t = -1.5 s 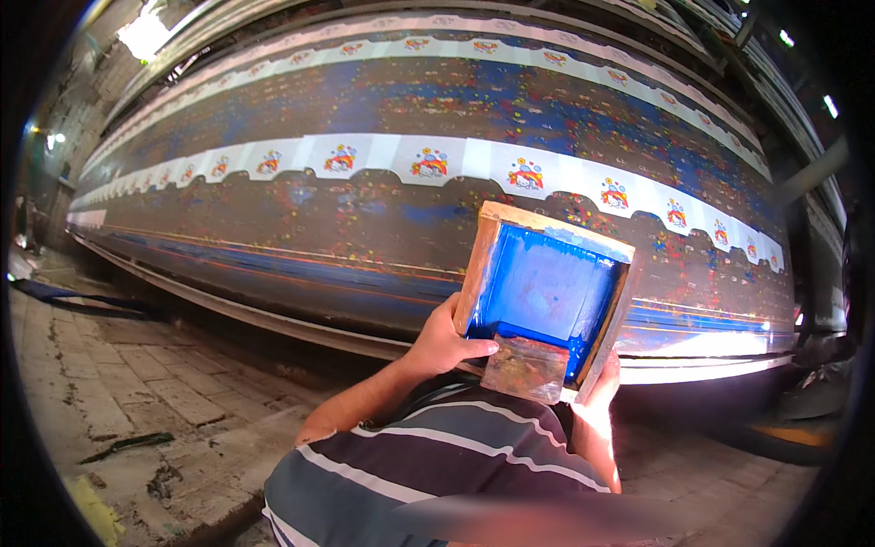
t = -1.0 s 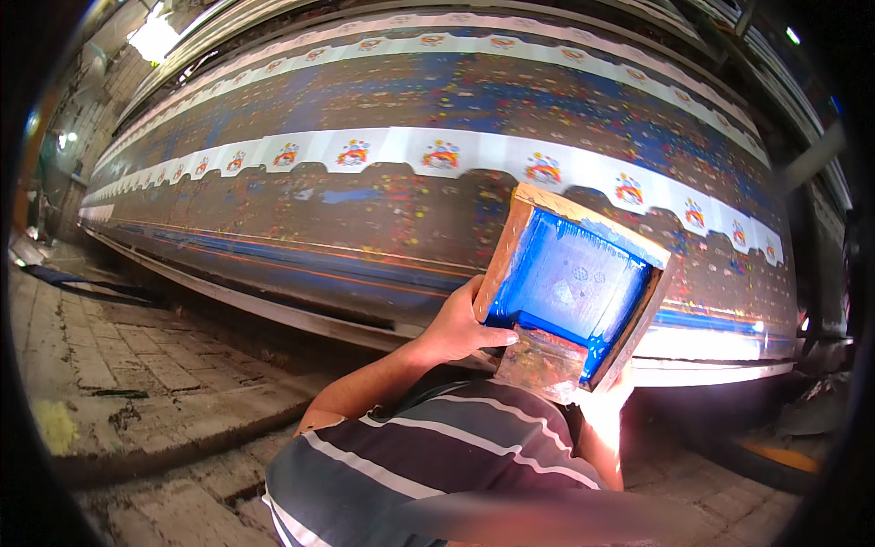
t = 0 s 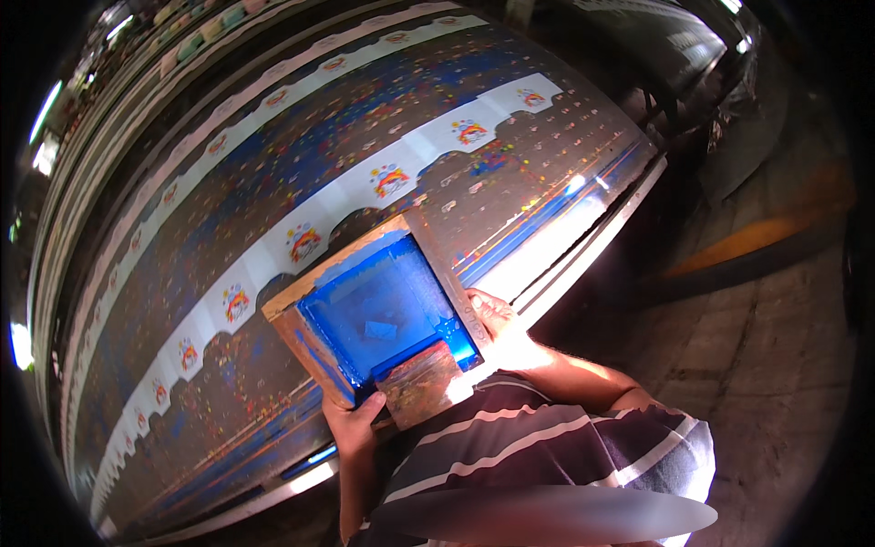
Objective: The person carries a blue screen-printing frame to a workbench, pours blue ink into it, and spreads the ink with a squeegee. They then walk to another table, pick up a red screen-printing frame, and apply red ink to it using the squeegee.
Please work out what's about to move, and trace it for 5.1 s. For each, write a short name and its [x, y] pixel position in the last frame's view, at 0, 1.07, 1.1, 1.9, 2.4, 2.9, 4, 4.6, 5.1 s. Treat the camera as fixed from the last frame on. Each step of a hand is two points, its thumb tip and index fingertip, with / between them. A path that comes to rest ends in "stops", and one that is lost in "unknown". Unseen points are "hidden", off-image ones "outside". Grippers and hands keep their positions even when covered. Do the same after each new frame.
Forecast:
wooden screen-printing frame with blue ink: [379, 315] [541, 175] [546, 171] [615, 120] [627, 102] [654, 72] [600, 22] outside outside
ink-stained wooden squeegee: [422, 383] [582, 229] [587, 224] [648, 153] [647, 141] [667, 98] [606, 38] [568, 12] outside
left hand: [385, 392]/[356, 365] [540, 252]/[520, 230] [544, 246]/[523, 224] [632, 160]/[608, 149] [612, 123]/[601, 121] [615, 106]/[608, 89] [600, 88]/[591, 79] outside outside
right hand: [477, 296]/[454, 302] [610, 163]/[587, 163] [615, 160]/[592, 158] [655, 116]/[636, 114] [664, 116]/[650, 111] [688, 89]/[676, 86] [628, 29]/[622, 30] [587, 2]/[582, 6] outside

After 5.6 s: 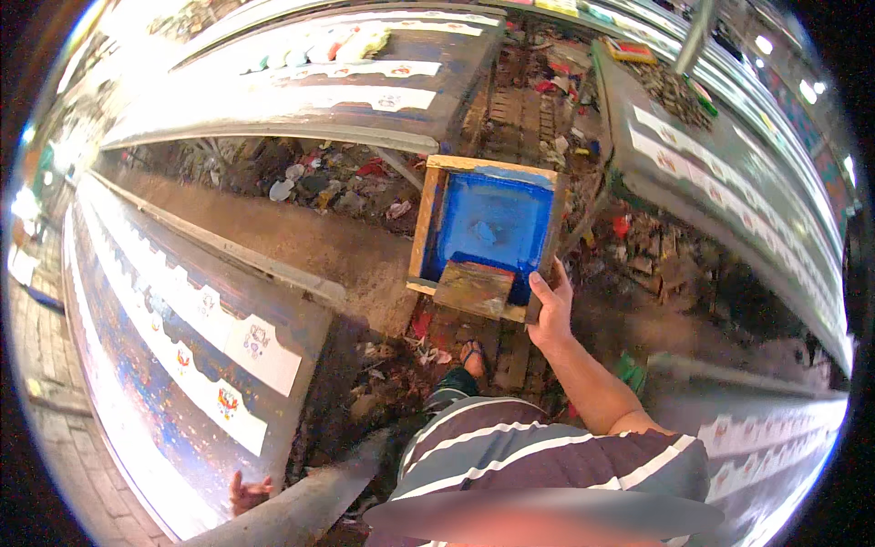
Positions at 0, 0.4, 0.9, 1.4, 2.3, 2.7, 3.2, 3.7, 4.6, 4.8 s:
wooden screen-printing frame with blue ink: [489, 235] [483, 156] [511, 119] [571, 86] [562, 37] [553, 14] [524, 13] [496, 20] [463, 6] [449, 8]
ink-stained wooden squeegee: [474, 287] [475, 195] [504, 145] [560, 107] [555, 48] [544, 23] [520, 22] [505, 28] [479, 12] [463, 14]
left hand: [233, 489]/[238, 469] [309, 444]/[300, 444] [393, 333]/[388, 331] [444, 147]/[444, 141] [523, 11]/[536, 9] [547, 21]/[563, 22] [505, 31]/[503, 30] [489, 28]/[473, 28] [471, 11]/[462, 14] [455, 12]/[447, 14]
right hand: [532, 274]/[539, 253] [522, 175]/[524, 168] [537, 131]/[539, 127] [591, 100]/[598, 101] [576, 44]/[578, 47] [561, 22]/[566, 26] [538, 16]/[540, 19] [514, 18]/[511, 21] [481, 4]/[475, 6] [467, 8]/[463, 11]

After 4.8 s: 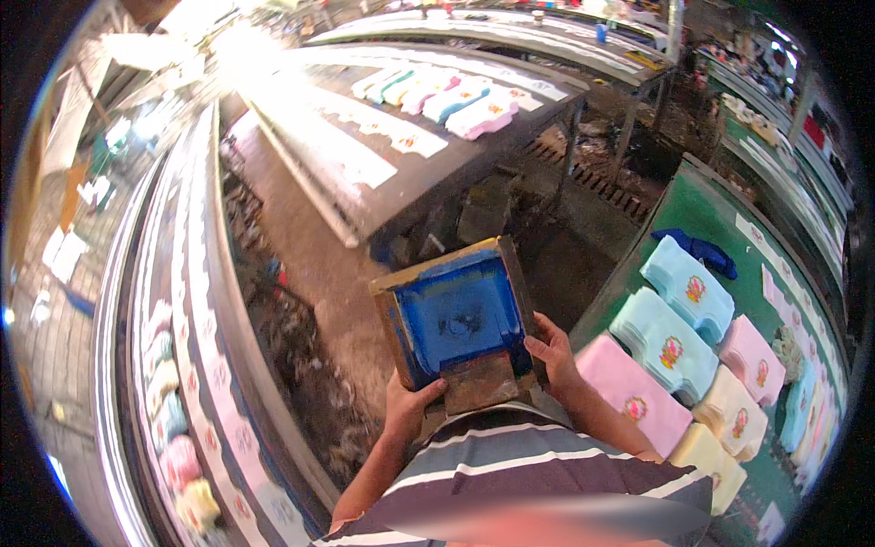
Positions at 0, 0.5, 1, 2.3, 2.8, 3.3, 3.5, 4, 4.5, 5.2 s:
wooden screen-printing frame with blue ink: [457, 319] [501, 243] [559, 173] [695, 116] [710, 99] [724, 98] [723, 93] [719, 75] [712, 66] [695, 57]
ink-stained wooden squeegee: [480, 382] [496, 292] [548, 209] [682, 138] [702, 107] [718, 105] [717, 100] [715, 82] [709, 72] [696, 64]
left hand: [445, 383]/[427, 363] [469, 275]/[462, 257] [530, 189]/[525, 177] [672, 101]/[671, 103] [669, 94]/[667, 94] [678, 89]/[675, 90] [683, 89]/[681, 89] [694, 86]/[692, 86] [693, 74]/[691, 74] [683, 59]/[680, 57]
right hand: [525, 335]/[521, 316] [562, 271]/[554, 265] [608, 202]/[600, 202] [709, 143]/[708, 145] [721, 106]/[722, 109] [733, 103]/[733, 106] [733, 100]/[733, 103] [730, 83]/[728, 84] [722, 71]/[722, 73] [705, 61]/[705, 63]

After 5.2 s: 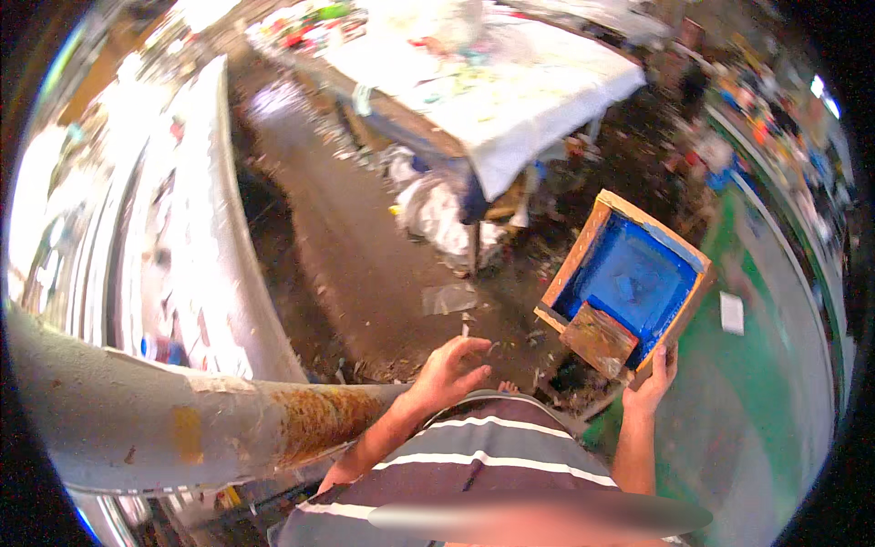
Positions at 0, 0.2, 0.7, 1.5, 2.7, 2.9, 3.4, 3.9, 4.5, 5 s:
wooden screen-printing frame with blue ink: [628, 283] [550, 229] [391, 179] [308, 149] [282, 141] [285, 128] [278, 108] [276, 90] [276, 89] [260, 81]
ink-stained wooden squeegee: [599, 341] [538, 289] [408, 215] [321, 164] [285, 151] [287, 138] [278, 117] [274, 99] [273, 94] [258, 86]
white jar of blue ink: [159, 349] [159, 349] [159, 349] [159, 349] [174, 353] [172, 314] [192, 212] [210, 144] [224, 104] [216, 110]
left hand: [483, 372]/[482, 345] [422, 311]/[409, 291] [381, 306]/[361, 298] [238, 284]/[208, 315] [183, 352]/[179, 379] [187, 318]/[181, 341] [199, 223]/[185, 237] [219, 153]/[205, 160] [232, 112]/[219, 118] [223, 117]/[213, 123]
right hand: [658, 347]/[663, 330] [603, 270]/[604, 252] [434, 167]/[430, 167] [334, 129]/[332, 132] [294, 123]/[297, 127] [299, 113]/[301, 115] [292, 98]/[294, 100] [285, 82]/[288, 81] [283, 82]/[286, 82] [266, 73]/[269, 74]

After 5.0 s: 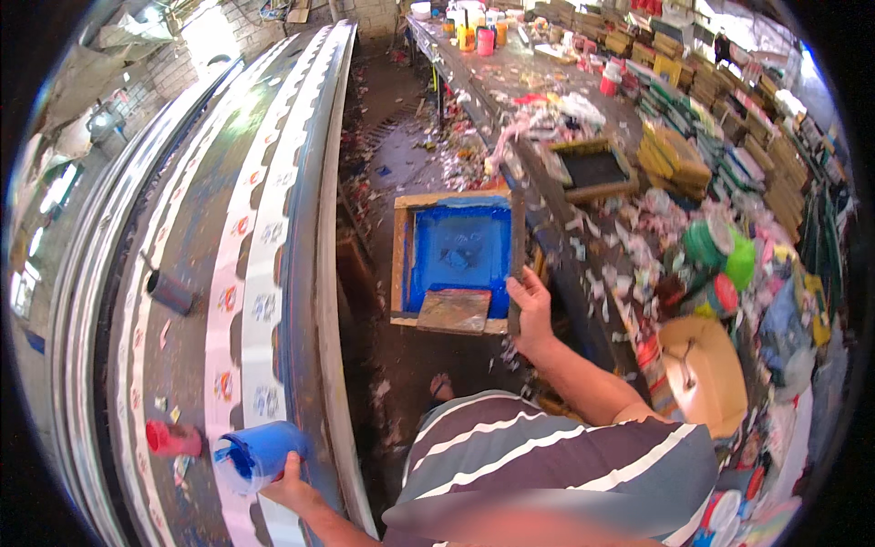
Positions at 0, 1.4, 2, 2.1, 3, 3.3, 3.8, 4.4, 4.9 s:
wooden screen-printing frame with blue ink: [457, 260] [503, 59] [497, 50] [496, 49] [499, 25] stops
ink-stained wooden squeegee: [454, 310] [495, 79] [489, 71] [488, 70] [493, 50] [498, 46] [516, 44] [512, 46] [500, 46]
white jar of blue ink: [260, 454] [364, 60] [434, 19] [437, 19] [485, 25] [487, 15] stops
left hand: [293, 453]/[253, 448] [365, 94]/[348, 87] [427, 48]/[425, 41] [429, 47]/[428, 41] [480, 48]/[491, 43] [469, 42]/[475, 34] [472, 45]/[480, 41] [473, 42]/[481, 37] [474, 39]/[482, 34]
right hand: [510, 279]/[508, 264] [520, 72]/[524, 75] [514, 68]/[514, 72] [513, 68]/[513, 71] [495, 51]/[497, 48] [501, 47]/[502, 45] [517, 46]/[519, 42] [514, 46]/[518, 44] [501, 45]/[504, 45]

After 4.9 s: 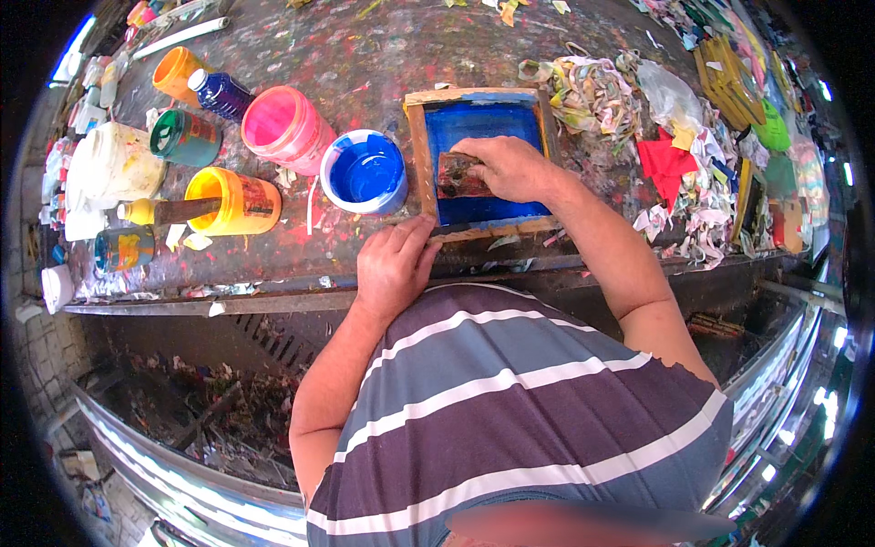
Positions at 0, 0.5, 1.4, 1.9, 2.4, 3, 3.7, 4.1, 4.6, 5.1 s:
ink-stained wooden squeegee: [466, 176] [471, 186] [372, 94] [443, 93] [444, 92] [483, 108] [507, 93] [514, 109] [521, 175] [537, 160]
white jar of blue ink: [365, 174] [365, 174] [365, 174] [392, 131] [392, 129] [386, 138] [365, 150] stops
left hand: [433, 246]/[432, 220] [435, 244]/[432, 216] [402, 216]/[309, 165] [429, 162]/[340, 113] [428, 157]/[339, 107] [430, 159]/[338, 113] [433, 250]/[436, 233] [442, 237]/[436, 221] stops
right hand: [470, 173]/[452, 160] [473, 179]/[457, 167] [422, 86]/[404, 32] [478, 111]/[484, 71] [477, 111]/[478, 81] [540, 120]/[508, 106] [532, 103]/[510, 83] [514, 104]/[492, 84] [521, 170]/[503, 151] [519, 141]/[498, 134]

